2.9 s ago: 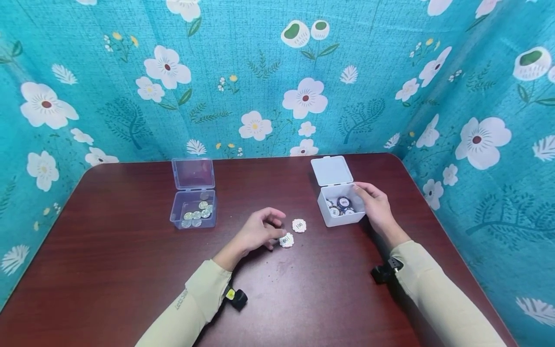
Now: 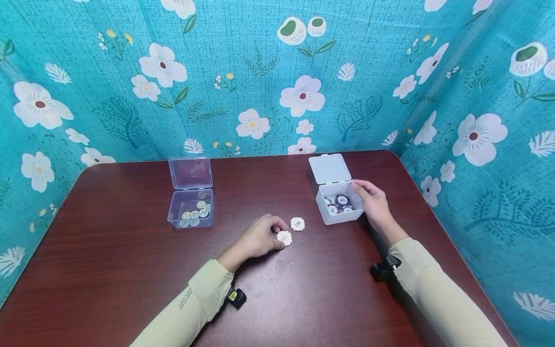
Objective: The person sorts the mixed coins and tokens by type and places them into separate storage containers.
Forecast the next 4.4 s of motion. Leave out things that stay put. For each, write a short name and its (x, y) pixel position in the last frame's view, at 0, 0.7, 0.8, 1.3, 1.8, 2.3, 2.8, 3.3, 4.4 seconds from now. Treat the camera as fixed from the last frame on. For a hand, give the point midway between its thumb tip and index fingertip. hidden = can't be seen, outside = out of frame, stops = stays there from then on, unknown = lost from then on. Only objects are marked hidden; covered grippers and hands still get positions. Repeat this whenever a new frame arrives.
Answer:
white poker chip: (284, 238) (283, 239) (282, 238) (282, 239) (281, 238) (282, 237) (292, 228) (302, 216) (330, 197)
left hand: (291, 240) (289, 241) (289, 240) (286, 240) (286, 239) (288, 238) (297, 228) (306, 217) (333, 196)

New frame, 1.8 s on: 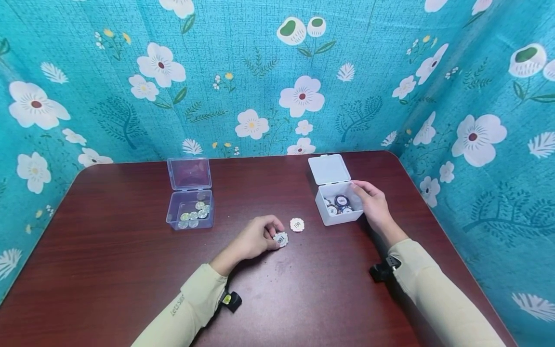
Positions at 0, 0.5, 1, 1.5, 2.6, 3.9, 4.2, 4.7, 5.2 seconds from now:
white poker chip: (280, 239) (281, 238) (291, 229) (302, 217) (330, 198) (341, 193) (342, 200) stops
left hand: (286, 240) (287, 239) (296, 229) (305, 218) (333, 197) (346, 190) (343, 190) (330, 196) (308, 209)

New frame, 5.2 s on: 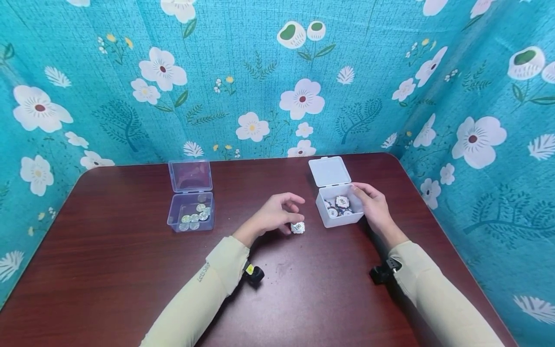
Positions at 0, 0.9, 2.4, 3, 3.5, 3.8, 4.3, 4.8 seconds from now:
left hand: (309, 211) (300, 222) (303, 229) (302, 229) (301, 229) (300, 228) (301, 228) (305, 224)

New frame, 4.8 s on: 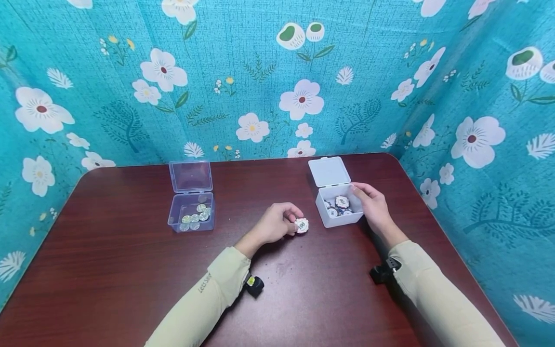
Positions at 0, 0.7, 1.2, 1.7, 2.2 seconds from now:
white poker chip: (301, 226) (318, 214) (329, 207) (337, 204) (343, 200)
left hand: (305, 224) (321, 212) (332, 205) (339, 202) (345, 200)

